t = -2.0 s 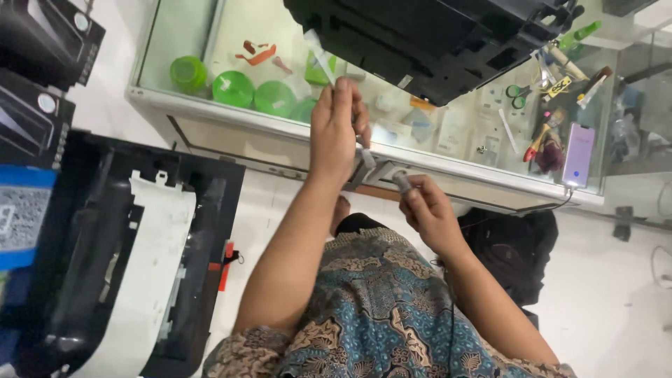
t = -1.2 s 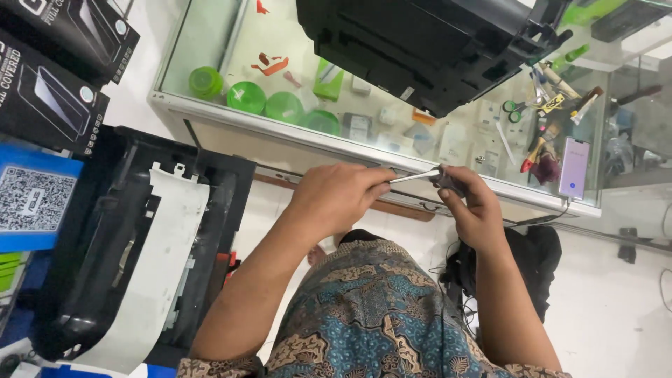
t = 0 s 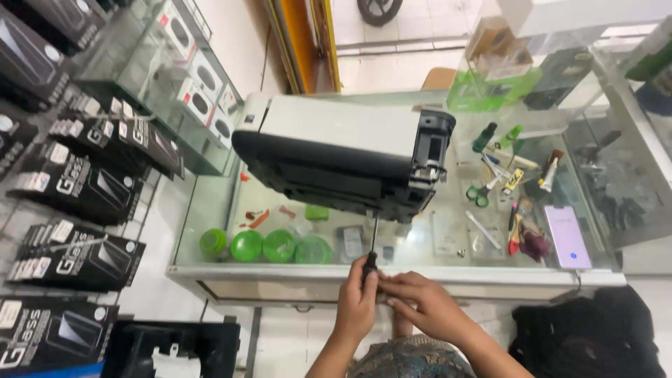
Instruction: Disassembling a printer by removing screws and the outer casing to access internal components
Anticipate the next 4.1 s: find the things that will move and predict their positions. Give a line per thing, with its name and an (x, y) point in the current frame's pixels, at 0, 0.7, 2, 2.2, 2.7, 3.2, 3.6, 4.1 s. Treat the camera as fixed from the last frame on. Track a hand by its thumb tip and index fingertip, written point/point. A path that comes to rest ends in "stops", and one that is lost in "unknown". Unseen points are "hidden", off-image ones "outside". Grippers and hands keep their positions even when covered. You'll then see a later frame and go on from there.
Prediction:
screwdriver with dark translucent handle: (371, 262) (395, 214) (400, 232) (400, 231) stops
white and black Canon printer: (341, 158) (350, 152) (354, 150) (355, 150) (354, 149) (355, 148) stops
left hand: (374, 272)/(377, 260) (400, 222)/(391, 193) (403, 206)/(402, 184) (404, 203)/(402, 182) (407, 201)/(402, 183) (400, 201)/(398, 186) (400, 198)/(402, 186) (398, 195)/(402, 190)
right hand: (389, 301)/(375, 282) (411, 179)/(425, 160) (426, 161)/(426, 161) (425, 161)/(426, 160) (423, 161)/(424, 159) (425, 158)/(425, 158) (425, 159)/(427, 159) (428, 175)/(433, 145)

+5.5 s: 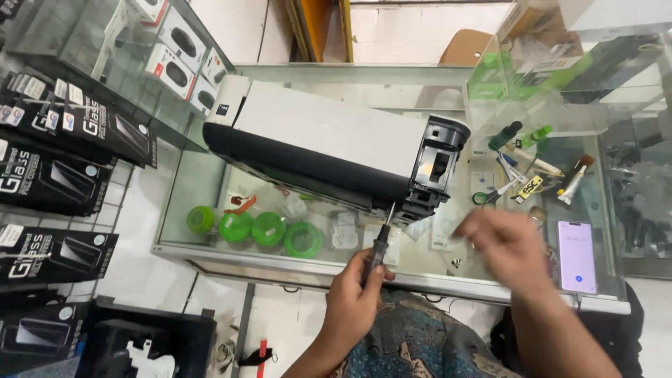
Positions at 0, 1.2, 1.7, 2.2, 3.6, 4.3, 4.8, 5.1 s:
screwdriver with dark translucent handle: (379, 247) (380, 255) (383, 250) (383, 248) (380, 246) (377, 258) (375, 258) (387, 265)
left hand: (380, 267)/(383, 258) (376, 252)/(383, 233) (372, 245)/(393, 255) (373, 241)/(390, 256) (383, 243)/(374, 243) (369, 240)/(390, 252) (357, 231)/(388, 261) (360, 238)/(374, 237)
right hand: (471, 225)/(456, 241) (422, 136)/(416, 133) (421, 132)/(413, 124) (423, 133)/(416, 126) (407, 126)/(433, 138) (494, 213)/(471, 226) (384, 237)/(373, 229) (388, 239)/(391, 237)

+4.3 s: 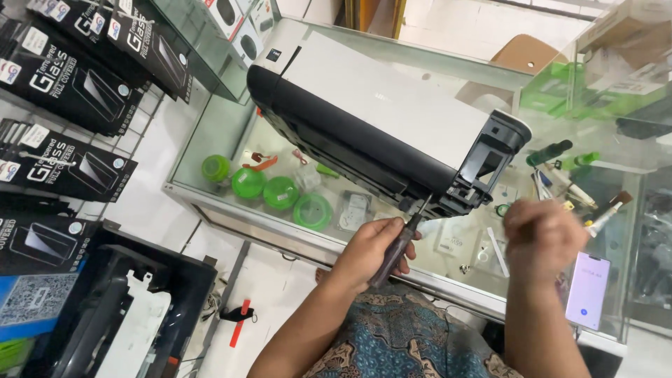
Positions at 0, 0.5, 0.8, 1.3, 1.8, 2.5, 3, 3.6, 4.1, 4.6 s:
screwdriver with dark translucent handle: (402, 239) (400, 239) (409, 249) (441, 301) (449, 298) (405, 256) (388, 248) (382, 239) (385, 239) (378, 245)
white and black Canon printer: (380, 126) (380, 126) (380, 126) (380, 126) (380, 126) (380, 126) (370, 136) (391, 139) hidden hidden
left hand: (399, 220)/(417, 236) (387, 208)/(410, 246) (389, 216)/(403, 218) (426, 233)/(424, 192) (430, 220)/(427, 193) (406, 273)/(409, 239) (386, 266)/(392, 237) (377, 258)/(386, 220) (378, 258)/(388, 222) (369, 266)/(380, 234)
right hand: (551, 220)/(517, 229) (417, 220)/(405, 210) (416, 224)/(419, 223) (442, 283)/(445, 283) (448, 279)/(450, 279) (422, 257)/(423, 252) (430, 197)/(442, 155) (496, 150)/(494, 145) unknown

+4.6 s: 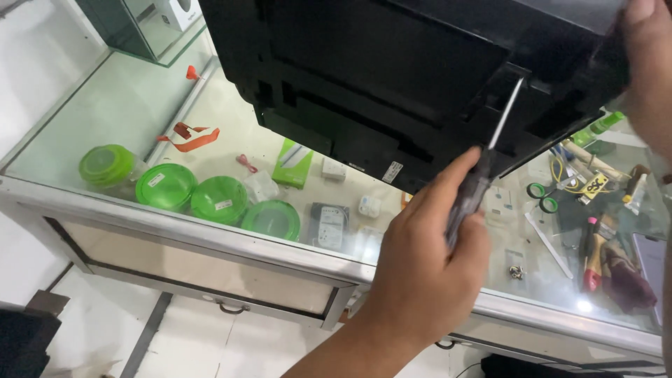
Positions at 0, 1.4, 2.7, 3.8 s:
screwdriver with dark translucent handle: (482, 170) (579, 133) (544, 129) (329, 83)
white and black Canon printer: hidden (415, 46) outside outside
left hand: (470, 221)/(474, 153) (578, 171)/(559, 102) (545, 156)/(539, 89) (383, 93)/(361, 119)

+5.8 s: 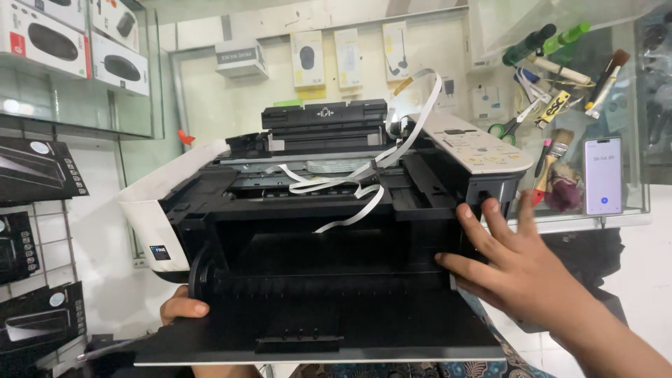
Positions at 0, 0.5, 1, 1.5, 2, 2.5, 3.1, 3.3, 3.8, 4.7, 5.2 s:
screwdriver with dark translucent handle: hidden hidden (150, 223) (150, 226) (144, 251) (158, 233) (235, 306) (195, 297) (185, 195) (173, 199) (164, 208)
white and black Canon printer: (326, 215) (328, 202) (331, 151) (338, 148) (340, 166) (320, 146) (362, 121) (389, 94) (343, 145) (345, 142) (327, 148)
right hand: (455, 275)/(444, 256) (464, 250)/(452, 245) (441, 221)/(450, 176) (451, 207)/(469, 181) (456, 226)/(510, 140) (426, 203)/(475, 145) (480, 106)/(495, 75) (501, 95)/(507, 82) (314, 253)/(258, 192) (309, 249)/(259, 189) (301, 249)/(255, 180)

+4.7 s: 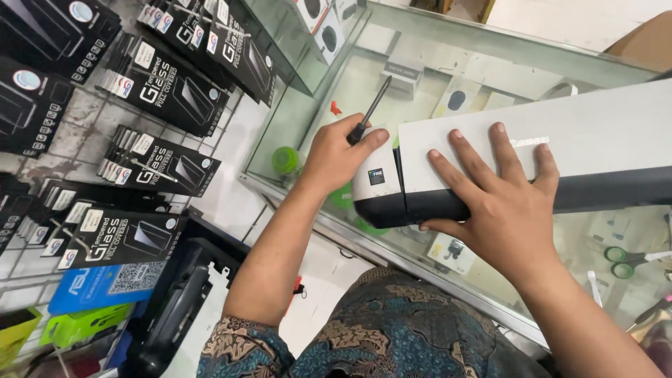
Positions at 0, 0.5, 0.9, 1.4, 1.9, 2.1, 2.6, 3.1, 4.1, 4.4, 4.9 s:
screwdriver with dark translucent handle: (359, 129) (345, 133) (340, 139) (337, 178) (327, 158) (326, 148) (323, 154) (326, 155) (339, 189) (346, 197) (345, 189)
white and black Canon printer: (520, 158) (504, 154) (500, 158) (506, 179) (519, 153) (519, 146) (514, 153) (517, 152) (523, 171) (522, 227) (506, 204)
left hand: (384, 132)/(363, 143) (369, 128)/(371, 126) (356, 131)/(361, 121) (357, 177)/(352, 165) (343, 148)/(343, 156) (344, 139)/(345, 148) (336, 147)/(340, 151) (338, 149)/(341, 154) (347, 174)/(355, 165) (355, 191)/(360, 193) (357, 202)/(366, 166)
right hand: (425, 223)/(433, 154) (421, 219)/(434, 147) (426, 221)/(434, 148) (561, 256)/(568, 228) (415, 249)/(412, 242) (411, 240)/(411, 223) (416, 256)/(410, 223) (407, 247)/(405, 229) outside (648, 305)/outside (584, 326)/(596, 312)

